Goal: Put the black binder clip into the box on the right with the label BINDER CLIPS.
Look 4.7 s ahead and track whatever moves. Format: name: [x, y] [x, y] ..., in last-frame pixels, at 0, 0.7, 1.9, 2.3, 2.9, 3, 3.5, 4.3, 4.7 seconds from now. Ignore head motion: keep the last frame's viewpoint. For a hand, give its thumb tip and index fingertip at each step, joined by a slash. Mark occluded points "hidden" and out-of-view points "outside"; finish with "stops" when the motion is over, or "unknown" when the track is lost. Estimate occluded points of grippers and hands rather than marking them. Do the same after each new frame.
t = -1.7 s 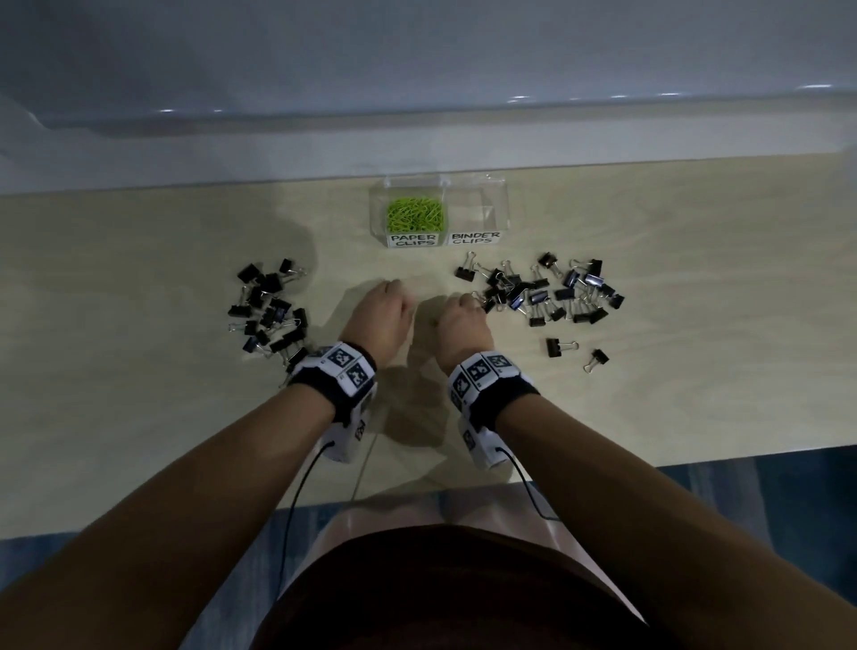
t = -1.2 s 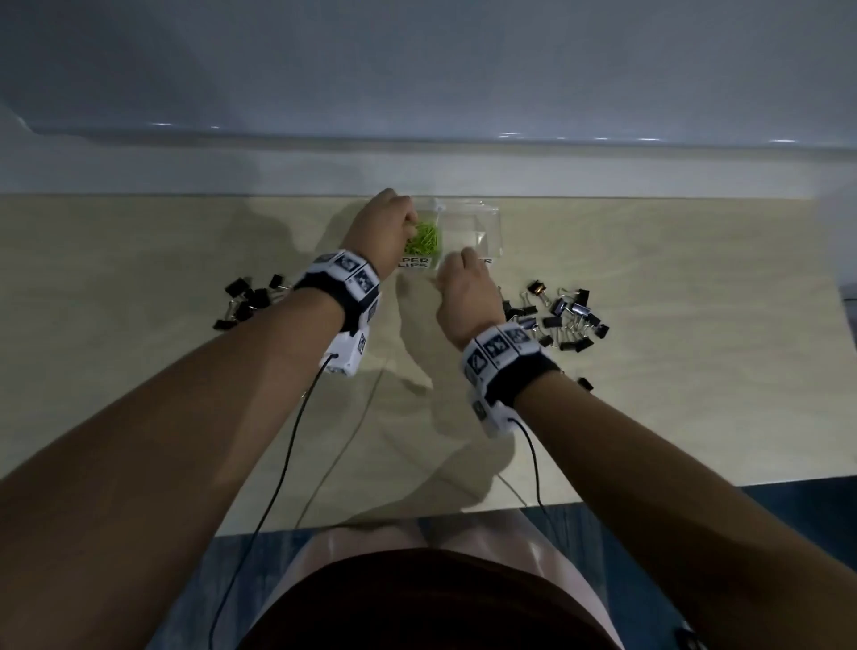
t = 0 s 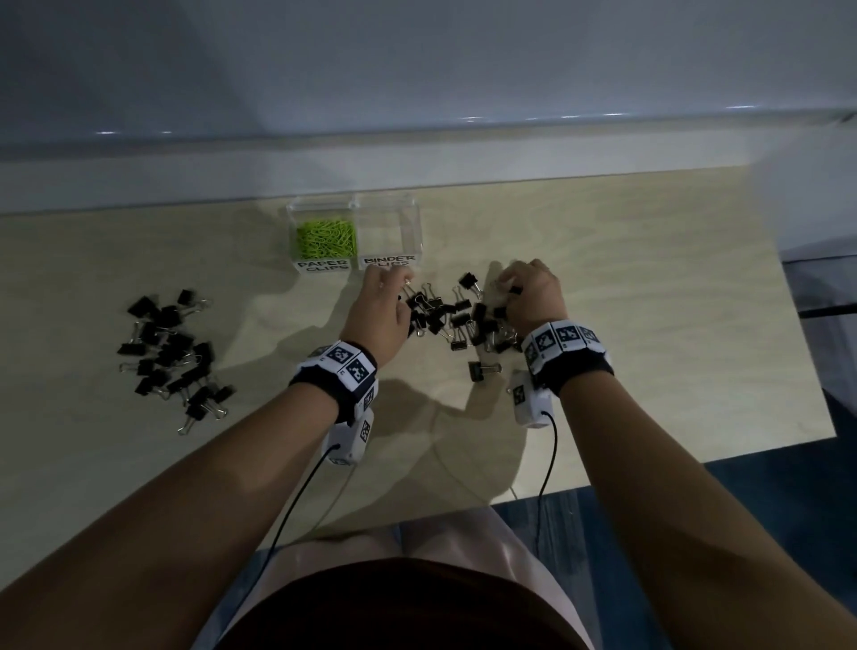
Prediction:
black binder clip: [514, 290] [504, 318] [395, 248] [395, 248] [395, 248] [395, 248] hidden hidden hidden
black binder clip: hidden hidden [471, 264] [396, 225] [396, 225] [396, 225] hidden hidden hidden
black binder clip: hidden hidden hidden hidden hidden hidden [385, 344] [398, 339] [378, 327]
black binder clip: hidden hidden hidden hidden [467, 320] [472, 315] [449, 330] [451, 260] hidden
left hand: [397, 303]/[409, 280] [412, 315]/[416, 294] [405, 301]/[409, 293] [445, 323]/[435, 293] [421, 319]/[432, 306] [419, 314]/[426, 307] [388, 235]/[400, 215] [393, 345]/[392, 330] [385, 332]/[383, 319]
right hand: [519, 299]/[504, 285] [498, 326]/[500, 316] [455, 276]/[465, 268] [434, 235]/[419, 233] [469, 327]/[462, 319] [479, 322]/[470, 319] [440, 340]/[450, 325] [431, 272]/[435, 271] [403, 217]/[406, 215]

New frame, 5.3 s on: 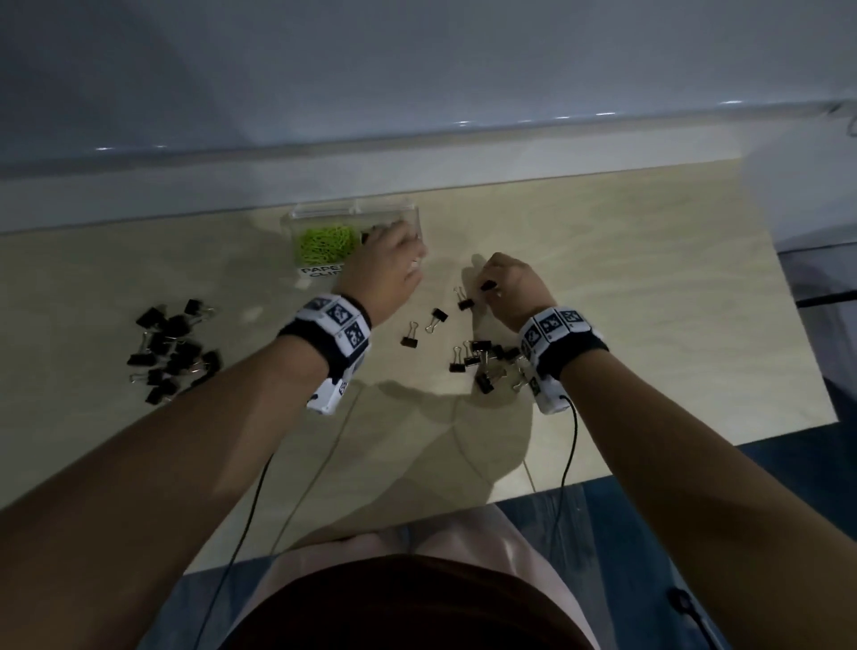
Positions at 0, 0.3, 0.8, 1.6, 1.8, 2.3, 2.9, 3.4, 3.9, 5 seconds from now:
black binder clip: [465, 303] [465, 303] [465, 303] [465, 303] [465, 303] [465, 303] [478, 303] [463, 309] [365, 219] hidden
black binder clip: hidden hidden hidden hidden hidden [528, 347] [531, 347] [527, 343] [410, 226] hidden
left hand: [421, 266]/[418, 250] [442, 325]/[447, 316] [424, 349]/[425, 341] [383, 239]/[384, 232] [378, 240]/[376, 223] [468, 381]/[478, 345] [461, 298]/[469, 291] [456, 305]/[456, 300] [379, 222]/[377, 222] [458, 369]/[458, 365]
right hand: [493, 291]/[483, 295] [497, 341]/[485, 338] [483, 356]/[472, 341] [448, 297]/[449, 289] [403, 221]/[398, 215] [548, 311]/[515, 303] [530, 356]/[527, 344] [530, 351]/[524, 343] [413, 238]/[405, 225] [516, 387]/[516, 380]

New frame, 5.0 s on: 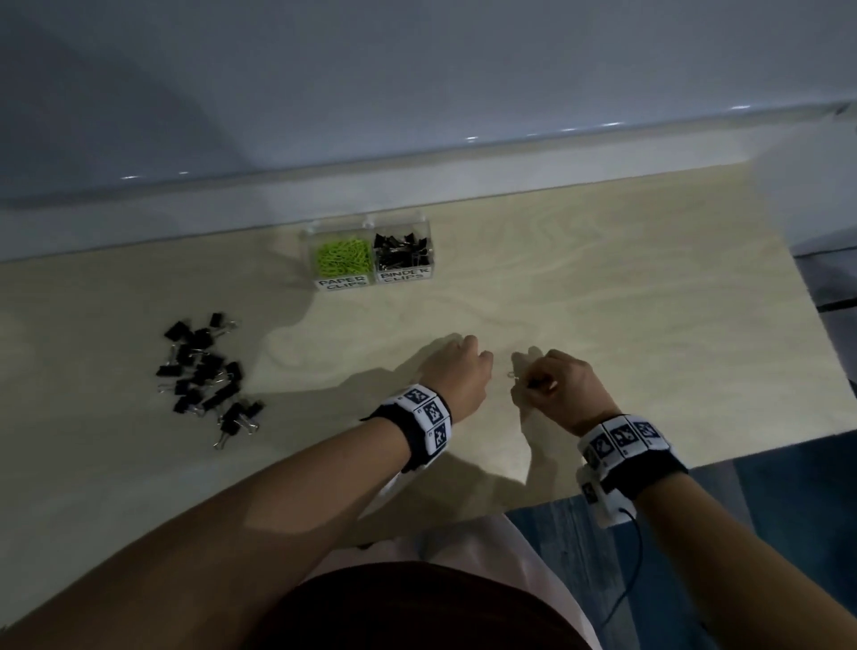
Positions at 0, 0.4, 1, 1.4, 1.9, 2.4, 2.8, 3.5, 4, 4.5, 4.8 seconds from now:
black binder clip: [538, 382] [430, 240] hidden hidden hidden hidden hidden hidden hidden hidden hidden
black binder clip: [217, 320] [217, 320] [217, 320] [223, 323] [236, 310] [250, 296] hidden hidden hidden hidden hidden
black binder clip: hidden hidden hidden hidden [151, 374] [166, 371] [145, 348] hidden hidden hidden hidden
left hand: [472, 377]/[472, 373] [408, 278]/[407, 280] [168, 341]/[188, 306] [168, 343]/[179, 327] [159, 373]/[168, 366] [182, 368]/[173, 371] [164, 343]/[161, 343] [359, 253]/[355, 223] [197, 408]/[201, 381] [197, 415]/[195, 404] [214, 417]/[211, 390]
right hand: [530, 394]/[531, 388] [428, 248]/[429, 237] [262, 321]/[239, 319] [231, 322]/[207, 315] [245, 311]/[211, 302] [246, 289]/[231, 268] [255, 306]/[250, 295] [400, 239]/[402, 224] [245, 379]/[221, 373] [242, 378]/[229, 359] [236, 402]/[225, 392]

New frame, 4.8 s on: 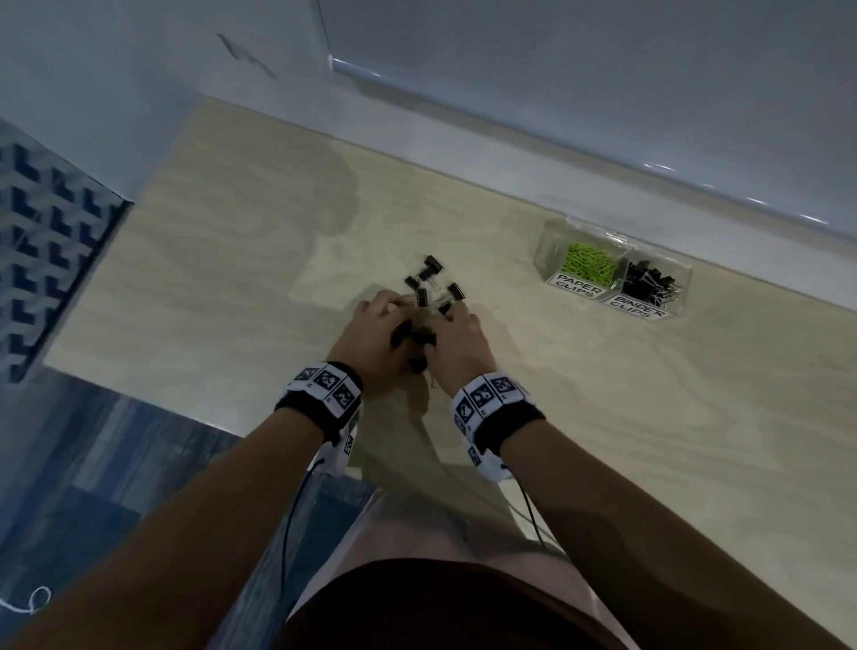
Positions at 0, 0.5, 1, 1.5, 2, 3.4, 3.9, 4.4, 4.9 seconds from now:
black binder clip: [400, 332] [406, 325] [614, 260] hidden hidden hidden hidden hidden hidden
black binder clip: [424, 336] [499, 327] [683, 281] hidden hidden hidden hidden hidden hidden
black binder clip: hidden [465, 357] [465, 357] [465, 357] [465, 357] [465, 357] [465, 357] [462, 373] [641, 323]
black binder clip: hidden hidden hidden hidden hidden [425, 317] [407, 332] [410, 340] [584, 286]
left hand: [413, 341]/[414, 316] [418, 336]/[415, 328] [615, 276]/[617, 261] [471, 270]/[490, 258] [422, 289]/[437, 274] [420, 323]/[426, 310] [411, 338]/[415, 328] [413, 347]/[410, 335] [592, 300]/[590, 294]
right hand: [437, 339]/[426, 324] [484, 333]/[481, 323] [659, 278]/[666, 266] [550, 321]/[533, 302] [467, 311]/[441, 292] [496, 346]/[464, 329] [476, 352]/[463, 349] [467, 382]/[461, 367] [627, 329]/[632, 320]

